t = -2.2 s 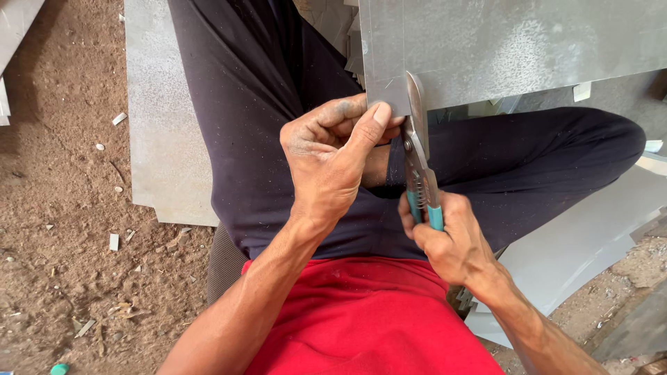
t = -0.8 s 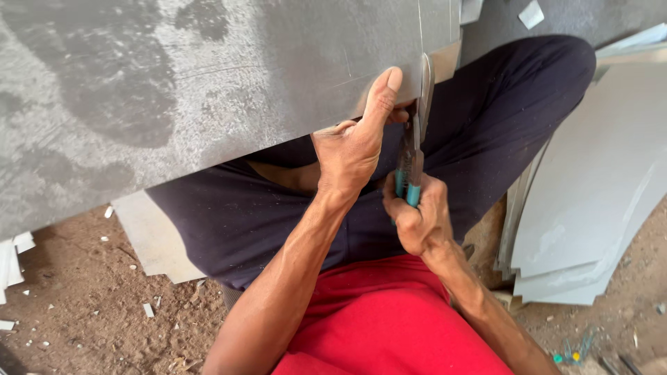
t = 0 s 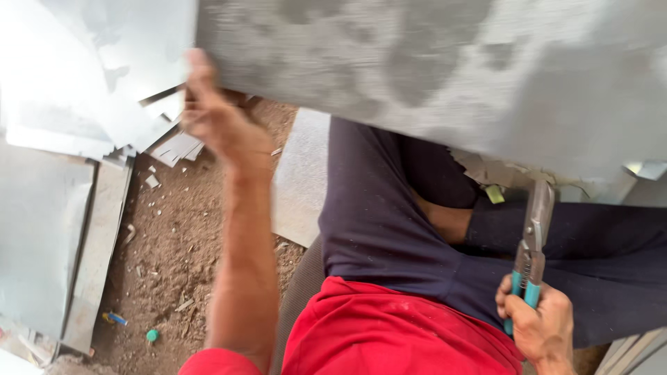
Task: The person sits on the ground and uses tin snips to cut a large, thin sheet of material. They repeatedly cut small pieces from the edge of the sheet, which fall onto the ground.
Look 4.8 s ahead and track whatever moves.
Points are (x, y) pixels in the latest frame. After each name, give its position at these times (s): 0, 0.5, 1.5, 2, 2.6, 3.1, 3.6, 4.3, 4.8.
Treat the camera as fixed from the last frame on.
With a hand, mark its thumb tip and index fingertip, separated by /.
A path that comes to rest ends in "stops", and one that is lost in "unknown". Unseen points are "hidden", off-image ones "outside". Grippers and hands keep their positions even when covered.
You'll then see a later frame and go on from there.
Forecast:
tin snips with teal handles: (532, 250) (410, 193) (471, 234) (494, 217) (490, 236) (484, 235) (453, 205) (474, 216) (509, 209)
mottled metal sheet with dark patches: (438, 68) (502, 94) (393, 98) (351, 98) (343, 89) (383, 97) (531, 122) (529, 137) (364, 90)
left hand: (221, 58)/(220, 44) (366, 129)/(372, 127) (421, 121)/(425, 154) (501, 167)/(496, 156) (526, 153)/(496, 142) (329, 70)/(332, 67) (420, 147)/(426, 146) (462, 78)/(454, 115) (523, 153)/(521, 149)
right hand: (502, 294)/(496, 284) (412, 252)/(390, 223) (469, 278)/(447, 253) (462, 269)/(454, 232) (480, 275)/(477, 272) (469, 283)/(457, 279) (450, 268)/(433, 230) (482, 274)/(464, 255) (474, 257)/(467, 223)

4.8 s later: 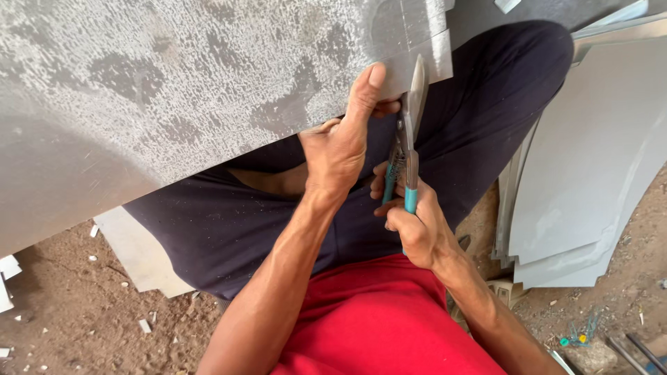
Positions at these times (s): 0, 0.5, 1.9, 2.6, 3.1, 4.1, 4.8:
tin snips with teal handles: (407, 141) (412, 136) (308, 187) (365, 169) (307, 169) (410, 174) (405, 159)
mottled metal sheet with dark patches: (193, 89) (196, 97) outside outside hidden hidden hidden
gray metal sheet with white patch: hidden hidden outside outside (220, 34) (143, 90) (204, 91)
left hand: (377, 83)/(378, 72) (382, 93)/(382, 76) outside (175, 102)/(168, 85) (196, 148)/(207, 133) (326, 118)/(328, 107) (374, 118)/(372, 100)
right hand: (397, 216)/(378, 176) (398, 206)/(390, 201) (338, 236)/(324, 232) (373, 227)/(359, 224) (335, 241)/(307, 203) (402, 241)/(381, 204) (396, 233)/(382, 218)

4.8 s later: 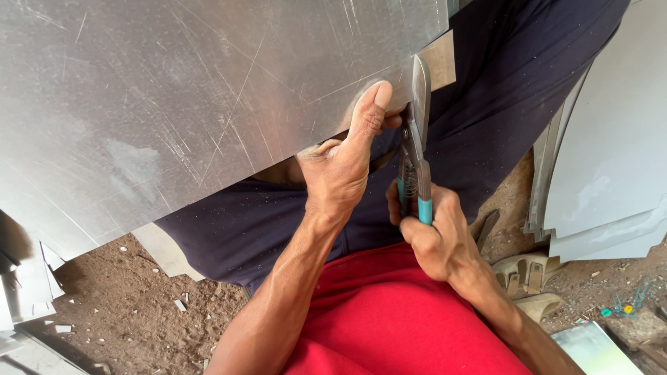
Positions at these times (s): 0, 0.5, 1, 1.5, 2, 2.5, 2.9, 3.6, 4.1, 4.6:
tin snips with teal handles: (416, 146) (443, 155) (366, 181) (326, 163) (352, 157) (410, 134) (407, 115) (418, 114) (394, 144) (303, 162)
gray metal sheet with white patch: (198, 94) (123, 94) (303, 32) (263, 63) (284, 76) (178, 86) (178, 84) (126, 65) (236, 23) (220, 45)
left hand: (380, 107)/(378, 86) (350, 58)/(346, 75) (226, 142)/(236, 133) (235, 150)/(239, 137) (198, 57)/(221, 94) (364, 66)/(372, 56) (365, 66)/(371, 54) (311, 92)/(301, 81) (157, 130)/(177, 122) (203, 141)/(205, 134)
right hand: (409, 224)/(394, 208) (433, 214)/(422, 209) (390, 253)/(366, 223) (350, 240)/(325, 198) (374, 221)/(369, 220) (402, 209)/(382, 168) (400, 197)/(383, 169) (425, 185)/(422, 180) (407, 204)/(390, 192) (336, 231)/(305, 196)

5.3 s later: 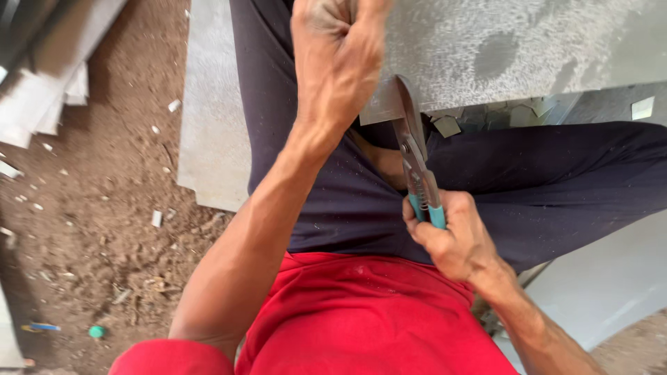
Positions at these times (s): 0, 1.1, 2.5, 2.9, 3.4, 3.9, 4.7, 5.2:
tin snips with teal handles: (416, 161) (500, 179) (446, 158) (453, 150) (512, 191) (533, 154) (522, 182) (535, 130)
gray metal sheet with white patch: (511, 47) (370, 20) (563, 45) (551, 39) (541, 34) (369, 6) outside outside
left hand: outside/(370, 46) (521, 126)/(517, 115) (426, 93)/(422, 87) (419, 101)/(415, 100) (519, 14)/(493, 72) (549, 94)/(545, 81) (608, 84)/(576, 85) (519, 44)/(513, 41)
right hand: (424, 227)/(417, 227) (465, 231)/(450, 226) (435, 233)/(416, 187) (444, 222)/(432, 214) (494, 245)/(472, 200) (488, 215)/(481, 170) (503, 229)/(497, 221) (481, 202)/(468, 182)

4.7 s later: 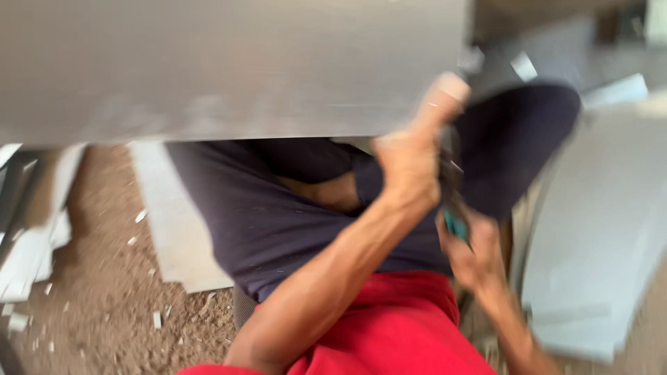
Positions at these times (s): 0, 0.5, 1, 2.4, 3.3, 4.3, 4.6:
tin snips with teal handles: (451, 182) (425, 139) (384, 169) (339, 176) (360, 184) (415, 173) (409, 181)
gray metal sheet with white patch: (229, 65) (256, 4) outside outside stops
smooth gray scratched metal sheet: hidden hidden outside (364, 26) (367, 72) (230, 109) (209, 101)
left hand: (445, 92)/(432, 98) (336, 93)/(350, 89) outside (259, 148)/(267, 139) (222, 81)/(251, 111) (383, 132)/(387, 125) (368, 98)/(369, 111)
right hand: (451, 229)/(446, 223) (415, 211)/(400, 197) (390, 226)/(376, 216) (359, 237)/(337, 213) (395, 235)/(378, 227) (409, 230)/(399, 228) (426, 229)/(421, 225)

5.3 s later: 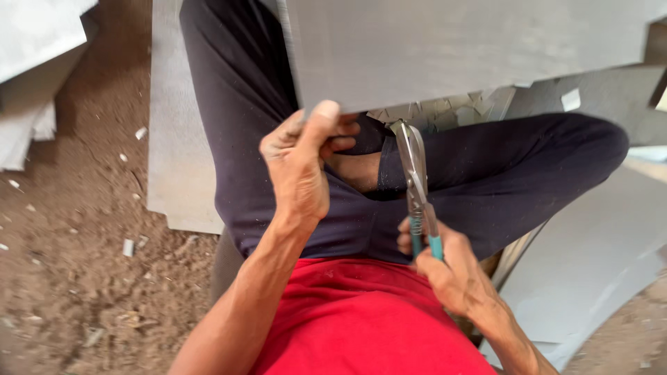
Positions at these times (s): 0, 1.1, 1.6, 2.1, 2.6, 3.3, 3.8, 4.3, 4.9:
tin snips with teal handles: (417, 193) (389, 176) (464, 182) (472, 170) (486, 187) (365, 161) (367, 146) (375, 162) (448, 181)
smooth gray scratched metal sheet: (459, 44) (448, 59) (330, 50) (343, 54) (319, 24) (414, 17) (404, 19) (419, 23) (330, 39)
left hand: (331, 112)/(335, 107) (336, 16)/(339, 64) (474, 117)/(467, 108) (488, 114)/(477, 108) (367, 122)/(367, 116) (299, 90)/(302, 80) (304, 94)/(307, 85) outside/(299, 50) (455, 116)/(453, 106)
right hand: (426, 258)/(408, 234) (403, 237)/(394, 230) (442, 242)/(426, 205) (446, 222)/(436, 217) (463, 242)/(454, 232) (375, 232)/(346, 198) (373, 213)/(354, 197) (399, 227)/(381, 217) (422, 241)/(411, 202)

